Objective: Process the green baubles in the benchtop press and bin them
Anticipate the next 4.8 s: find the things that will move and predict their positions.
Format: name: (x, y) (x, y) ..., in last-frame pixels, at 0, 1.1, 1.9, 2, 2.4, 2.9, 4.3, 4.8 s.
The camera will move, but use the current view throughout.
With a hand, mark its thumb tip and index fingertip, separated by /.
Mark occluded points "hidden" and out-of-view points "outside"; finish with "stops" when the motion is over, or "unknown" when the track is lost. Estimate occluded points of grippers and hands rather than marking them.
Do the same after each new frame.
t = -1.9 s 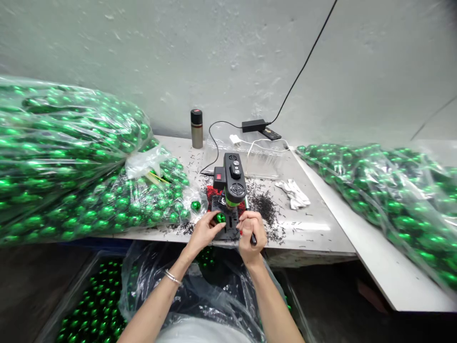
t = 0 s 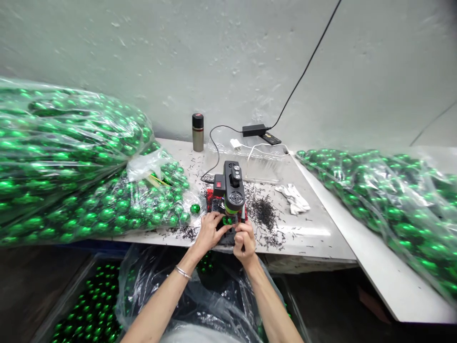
black press lever handle: (243, 244) (252, 242) (253, 241) (252, 242) (247, 244) (246, 245) (253, 240) (262, 230)
shiny green bauble: (195, 209) (199, 205) (226, 221) (226, 221) (227, 220) (227, 220) hidden hidden
shiny green bauble: hidden hidden hidden hidden hidden hidden (211, 210) (224, 218)
left hand: (229, 223)/(227, 216) (204, 208)/(204, 201) (227, 223)/(226, 214) (227, 223)/(226, 215) (227, 224)/(226, 215) (228, 223)/(227, 215) (210, 207)/(211, 204) (225, 221)/(223, 211)
right hand: (241, 235)/(235, 240) (247, 225)/(239, 235) (248, 225)/(239, 234) (247, 226)/(239, 235) (244, 234)/(237, 239) (243, 232)/(237, 239) (247, 224)/(241, 234) (253, 212)/(246, 225)

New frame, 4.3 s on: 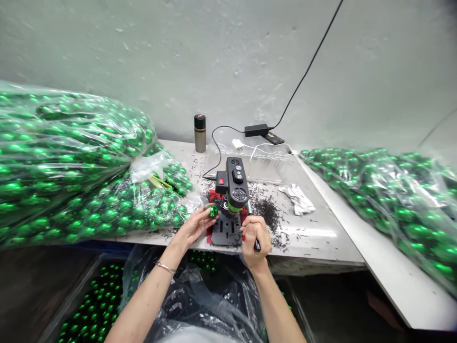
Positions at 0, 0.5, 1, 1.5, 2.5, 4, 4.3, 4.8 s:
black press lever handle: (256, 243) (265, 233) (259, 242) (250, 248) (257, 241) (255, 244) stops
shiny green bauble: (213, 212) (226, 219) (230, 222) (230, 221) (213, 233) (222, 233) (220, 253) hidden
shiny green bauble: hidden hidden hidden hidden hidden (219, 217) (221, 219) (228, 223)
left hand: (212, 209)/(213, 206) (228, 223)/(225, 213) (230, 224)/(229, 216) (231, 224)/(230, 217) (184, 200)/(186, 198) (222, 219)/(220, 212) (223, 220)/(222, 213) (230, 226)/(228, 217)
right hand: (250, 226)/(243, 237) (256, 214)/(248, 227) (252, 226)/(243, 234) (248, 237)/(240, 242) (250, 224)/(241, 234) (249, 227)/(241, 235) stops

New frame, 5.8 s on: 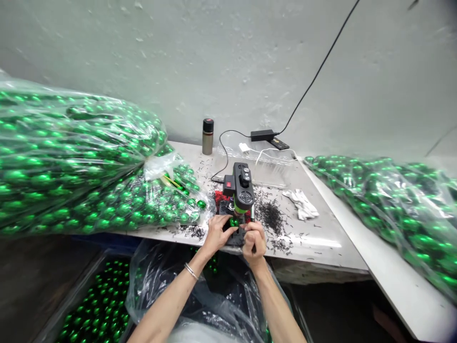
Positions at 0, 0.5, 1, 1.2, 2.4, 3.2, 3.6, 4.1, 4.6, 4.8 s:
black press lever handle: (253, 246) (262, 241) (262, 241) (262, 241) (256, 246) (249, 246) (266, 237) (261, 243) stops
shiny green bauble: (233, 221) (223, 239) hidden hidden hidden hidden hidden hidden hidden hidden
shiny green bauble: (201, 205) (201, 205) (210, 207) (218, 216) (233, 223) (233, 223) (227, 236) hidden hidden hidden
left hand: (235, 226)/(234, 218) (207, 216)/(208, 209) (211, 206)/(212, 202) (222, 217)/(221, 212) (236, 226)/(235, 219) (235, 226)/(235, 219) (230, 243)/(228, 227) (194, 205)/(193, 202) (225, 215)/(224, 209) (229, 221)/(227, 214)
right hand: (252, 234)/(244, 240) (256, 224)/(247, 233) (256, 225)/(247, 233) (256, 226)/(247, 233) (252, 233)/(245, 239) (248, 237)/(242, 241) (259, 221)/(251, 230) (256, 226)/(247, 234) stops

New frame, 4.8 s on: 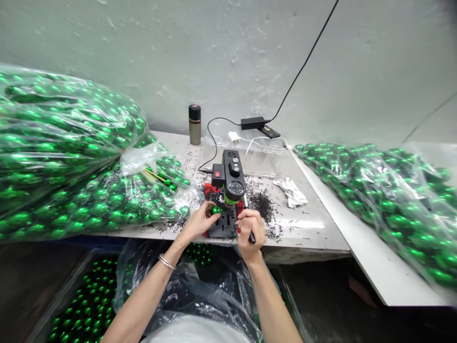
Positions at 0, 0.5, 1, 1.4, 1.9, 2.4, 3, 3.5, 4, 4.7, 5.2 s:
shiny green bauble: (216, 212) (220, 214) (224, 215) (224, 215) (225, 215) (225, 215) (201, 237) hidden hidden hidden hidden
shiny green bauble: hidden hidden hidden hidden hidden (185, 199) (192, 197) (199, 196) (210, 205) (223, 213) (224, 214)
left hand: (219, 214)/(217, 206) (223, 217)/(223, 212) (226, 218)/(226, 210) (225, 218)/(226, 210) (225, 220)/(225, 211) (226, 219)/(226, 210) (191, 201)/(192, 198) (200, 196)/(202, 190) (216, 208)/(215, 201) (225, 218)/(226, 209) (227, 219)/(226, 211)

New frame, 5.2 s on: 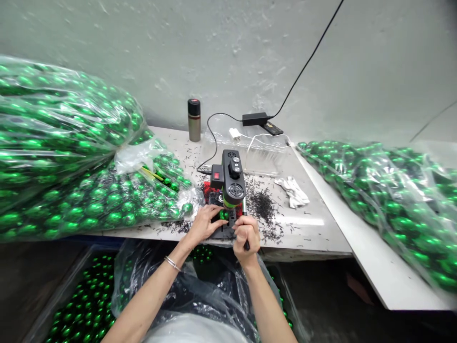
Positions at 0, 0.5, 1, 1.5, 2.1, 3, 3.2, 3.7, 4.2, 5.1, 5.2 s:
black press lever handle: (246, 243) (246, 243) (246, 243) (252, 238) (251, 240) (250, 241) (250, 241) (259, 234) (255, 240) (245, 243) (244, 244)
shiny green bauble: (224, 215) (224, 215) (223, 216) (212, 241) hidden hidden hidden hidden hidden hidden hidden
shiny green bauble: (187, 209) (187, 209) (187, 209) (189, 207) (191, 206) (207, 207) (211, 207) (219, 216) (223, 215) stops
left hand: (226, 220)/(225, 211) (226, 220)/(225, 211) (226, 219)/(226, 210) (196, 214)/(198, 205) (192, 209)/(193, 202) (208, 206)/(209, 195) (212, 207)/(212, 197) (221, 219)/(222, 211) (226, 218)/(224, 209) stops
right hand: (242, 229)/(235, 235) (243, 232)/(235, 236) (243, 228)/(236, 235) (247, 221)/(238, 231) (245, 223)/(237, 232) (245, 224)/(236, 233) (245, 225)/(236, 233) (251, 215)/(242, 227) (248, 222)/(239, 231) (243, 232)/(234, 235) (240, 232)/(232, 235)

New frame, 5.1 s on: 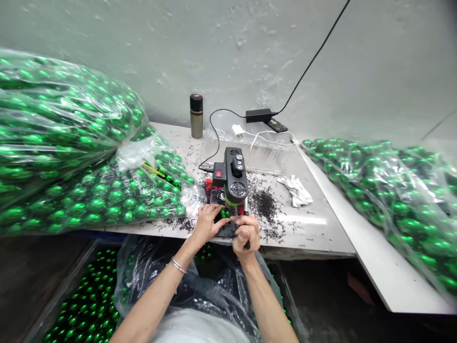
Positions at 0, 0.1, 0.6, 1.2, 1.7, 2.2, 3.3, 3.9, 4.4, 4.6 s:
black press lever handle: (247, 242) (245, 243) (262, 234) (255, 238) (255, 238) (254, 240) (247, 242) (262, 232) (256, 235) (254, 237)
shiny green bauble: (226, 213) (225, 212) (217, 227) hidden hidden hidden hidden hidden hidden hidden
shiny green bauble: hidden hidden hidden (181, 192) (209, 204) (221, 211) (226, 213) (218, 228) hidden hidden
left hand: (228, 217)/(226, 208) (228, 217)/(226, 208) (223, 233)/(220, 216) (183, 195)/(180, 193) (209, 203)/(211, 194) (223, 214)/(223, 204) (228, 216)/(226, 208) (223, 231)/(218, 214) (183, 182)/(182, 183) (188, 184)/(187, 181)
right hand: (245, 231)/(235, 234) (242, 231)/(234, 233) (252, 216)/(244, 227) (249, 221)/(240, 230) (249, 220)/(239, 229) (248, 221)/(240, 230) (243, 230)/(236, 234) (253, 213)/(244, 225) (251, 217)/(240, 227) (249, 219)/(239, 227)

